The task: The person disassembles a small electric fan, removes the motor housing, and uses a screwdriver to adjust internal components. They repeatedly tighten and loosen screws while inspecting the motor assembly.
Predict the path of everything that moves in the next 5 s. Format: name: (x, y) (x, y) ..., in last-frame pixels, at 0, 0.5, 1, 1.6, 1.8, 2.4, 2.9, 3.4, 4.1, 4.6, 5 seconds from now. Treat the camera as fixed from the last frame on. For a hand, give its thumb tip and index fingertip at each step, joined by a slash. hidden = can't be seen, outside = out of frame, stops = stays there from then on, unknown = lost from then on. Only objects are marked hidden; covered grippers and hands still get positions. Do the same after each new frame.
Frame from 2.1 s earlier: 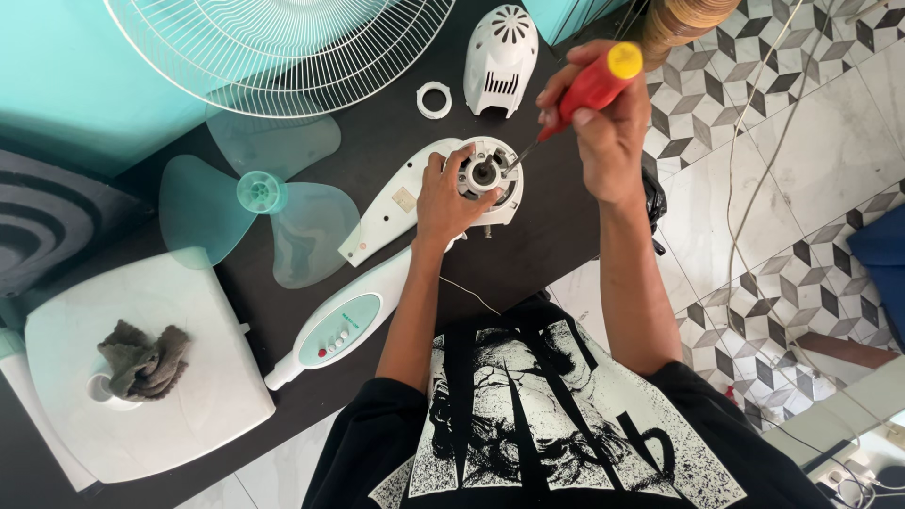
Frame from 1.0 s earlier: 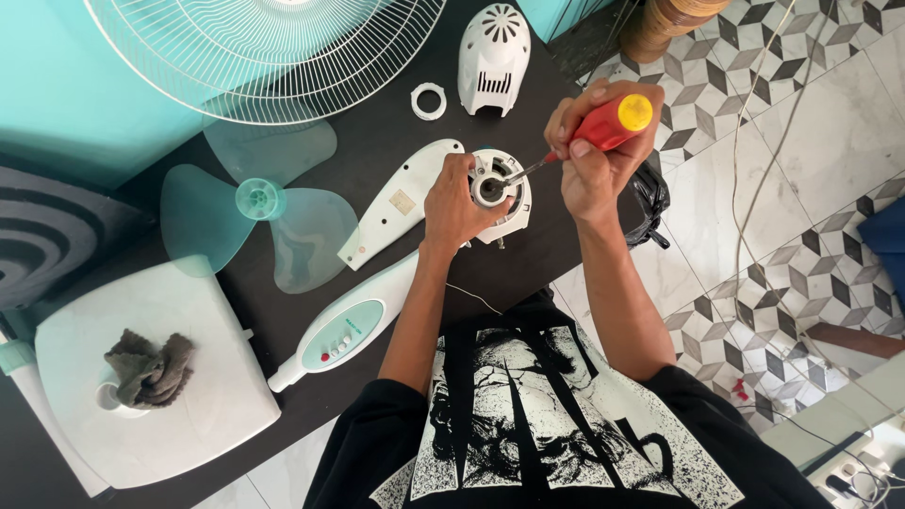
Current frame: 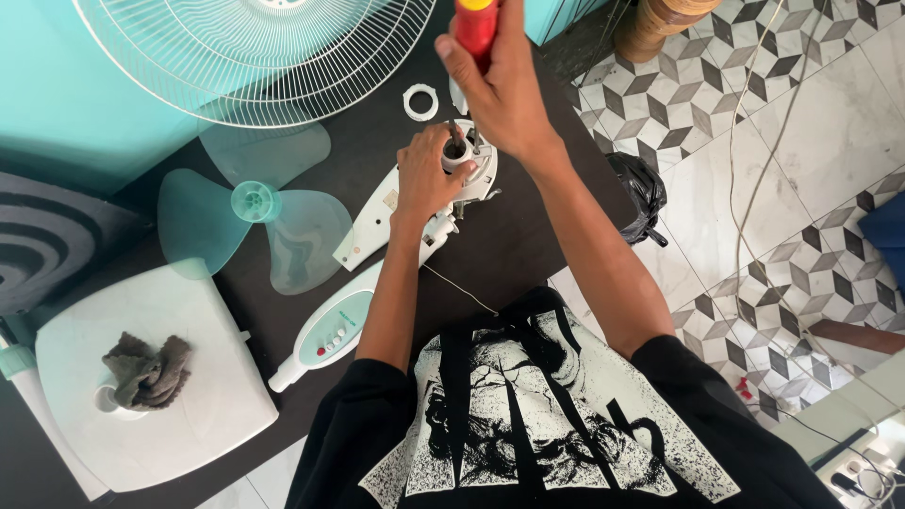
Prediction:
red screwdriver with yellow cap: (474, 35) (493, 40) (506, 63) (480, 56) (474, 75) (493, 62) (513, 79) (529, 84) (515, 80) (542, 141) (503, 151)
white fan motor assembly on its control column: (461, 161) (462, 161) (465, 162) (467, 164) (468, 165) (470, 168) (471, 168) (472, 168) (473, 170) (465, 184) (462, 190)
left hand: (473, 168)/(459, 136) (472, 174)/(462, 136) (478, 171)/(461, 138) (482, 172)/(460, 142) (482, 171)/(461, 143) (486, 176)/(464, 148) (486, 179)/(466, 150) (489, 180)/(469, 150) (488, 179)/(469, 151) (482, 194)/(464, 167) (478, 198)/(459, 173)
right hand: (442, 41)/(468, 11) (465, 45)/outside (473, 74)/(514, 31) (483, 91)/(468, 27) (445, 105)/(479, 47) (494, 89)/(484, 33) (454, 109)/(505, 26) (478, 77)/(534, 46) (496, 94)/(537, 36) (516, 115)/(567, 67) (497, 157)/(511, 107)

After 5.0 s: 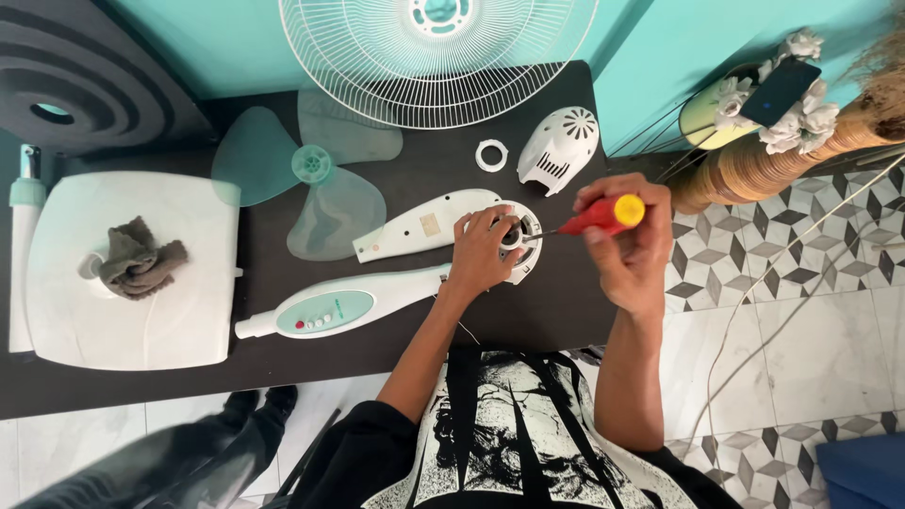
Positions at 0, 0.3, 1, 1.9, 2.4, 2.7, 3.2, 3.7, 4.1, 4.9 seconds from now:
red screwdriver with yellow cap: (591, 221) (617, 230) (600, 225) (578, 245) (590, 248) (589, 271) (602, 245) (628, 246) (617, 268) (601, 272)
right hand: (583, 223)/(615, 189) (608, 231)/(644, 200) (615, 248)/(612, 189) (573, 260)/(603, 228) (581, 270)/(596, 220) (554, 259)/(610, 259) (591, 252)/(621, 234) (624, 272)/(646, 220) (594, 263)/(641, 254) (584, 265)/(595, 253)

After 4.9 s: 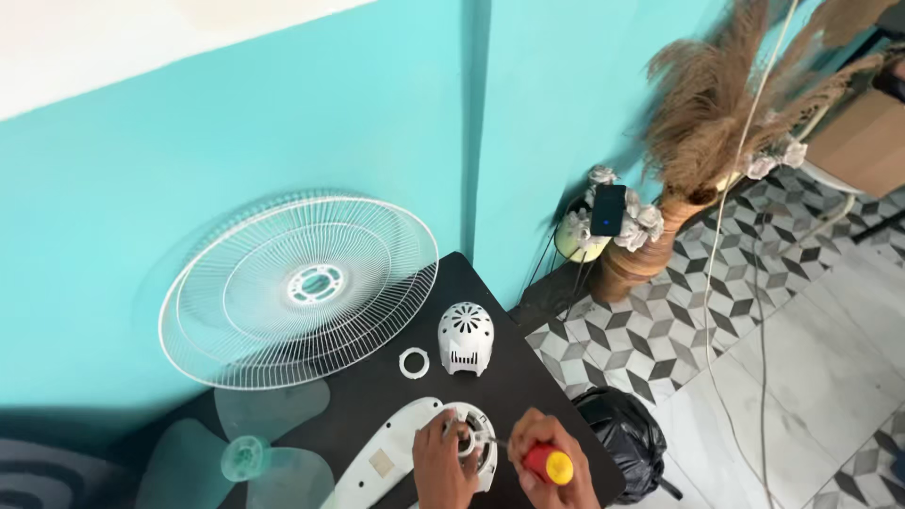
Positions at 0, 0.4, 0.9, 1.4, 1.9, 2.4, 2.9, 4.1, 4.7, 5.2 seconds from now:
red screwdriver with yellow cap: (537, 458) (519, 440) (502, 441) (542, 451) (548, 449) (541, 434) (538, 417) (554, 416) (531, 399) (497, 366)
white fan motor assembly on its control column: (467, 440) (472, 431) (467, 427) (471, 459) (472, 455) (469, 448) (460, 447) (457, 444) (453, 439) (450, 429)
left hand: (477, 452)/(464, 427) (482, 448)/(472, 428) (478, 445)/(468, 436) (483, 470)/(471, 462) (483, 466)/(471, 458) (480, 459)/(469, 450) (471, 455)/(457, 447) (468, 449)/(456, 441) (467, 442)/(452, 428) (455, 423)/(441, 415)
right hand: (520, 459)/(526, 440) (506, 455)/(507, 433) (496, 463)/(492, 428) (546, 472)/(535, 419) (520, 450)/(539, 410) (514, 436)/(545, 412) (545, 437)/(537, 395) (564, 424)/(556, 394) (527, 411)/(525, 379) (498, 373)/(490, 344)

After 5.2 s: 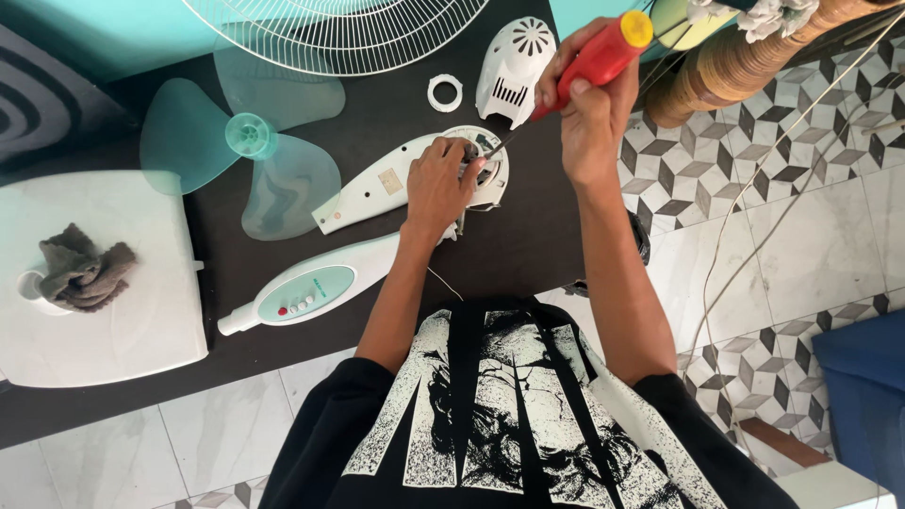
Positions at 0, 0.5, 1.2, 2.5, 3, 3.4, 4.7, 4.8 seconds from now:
red screwdriver with yellow cap: (583, 76) (597, 71) (552, 192) (507, 204) (495, 206) (482, 212) (511, 181) (510, 179)
white fan motor assembly on its control column: (475, 164) (476, 163) (476, 166) (482, 123) (480, 140) (480, 143) (469, 137) (470, 136)
left hand: (483, 159)/(468, 148) (482, 167)/(468, 148) (477, 151)/(473, 145) (471, 110)/(467, 108) (473, 122)/(470, 121) (470, 126)/(471, 121) (473, 155)/(464, 129) (472, 139)/(459, 120)
right hand: (580, 86)/(585, 42) (596, 79)/(599, 42) (528, 172)/(533, 177) (489, 138)/(492, 136) (480, 155)/(488, 159) (486, 173)/(486, 159) (499, 147)/(502, 140) (495, 146)/(498, 141)

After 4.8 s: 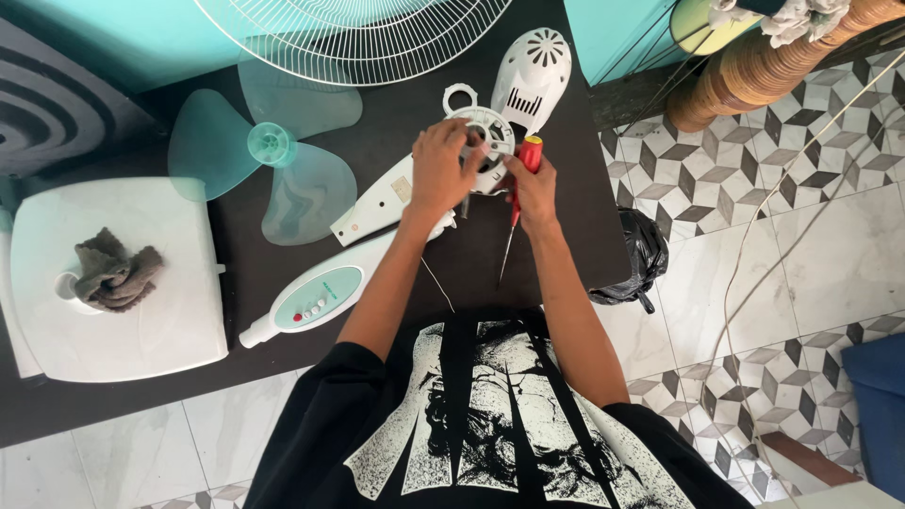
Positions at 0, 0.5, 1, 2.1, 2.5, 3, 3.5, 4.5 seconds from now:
red screwdriver with yellow cap: (520, 188) (496, 173) (510, 192) (497, 193) (494, 196) (492, 199) (493, 200) (481, 141)
white fan motor assembly on its control column: (481, 146) (461, 133) (467, 146) (463, 140) (454, 147) (454, 149) (453, 152) (463, 170)
left hand: (483, 149)/(470, 130) (465, 138)/(443, 118) (473, 146)/(455, 130) (465, 137)/(445, 114) (446, 127)/(434, 114) (442, 125)/(423, 111) (443, 128)/(432, 117) (450, 135)/(443, 125)
right hand: (506, 156)/(509, 151) (478, 149)/(480, 144) (480, 175)/(483, 163) (474, 171)/(482, 158) (463, 184)/(479, 166) (468, 189)/(478, 171) (468, 189)/(478, 172) (470, 149)/(469, 131)

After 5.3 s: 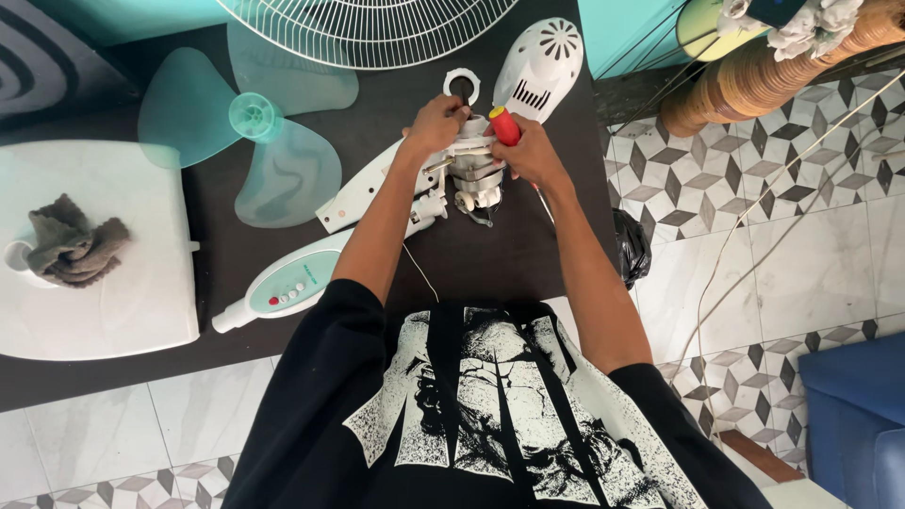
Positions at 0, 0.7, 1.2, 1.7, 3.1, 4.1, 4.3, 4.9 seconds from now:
red screwdriver with yellow cap: (512, 141) (535, 173) (538, 231) (557, 225) (550, 237) (665, 256) (665, 247) (659, 216)
white fan motor assembly on its control column: (474, 160) (491, 164) (501, 191) (502, 212) (495, 225) stops
left hand: (471, 105)/(469, 107) (490, 139)/(486, 132) (498, 195)/(498, 183) (499, 220)/(500, 210) (510, 241)/(500, 213) (510, 241)/(500, 210) (512, 242)/(501, 212) (500, 236)/(502, 206)
right hand: (493, 148)/(489, 136) (517, 188)/(517, 163) (513, 233)/(536, 181) (530, 215)/(540, 199) (527, 221)/(535, 216) (706, 242)/(703, 242) (706, 237)/(701, 235) (685, 186)/(690, 194)

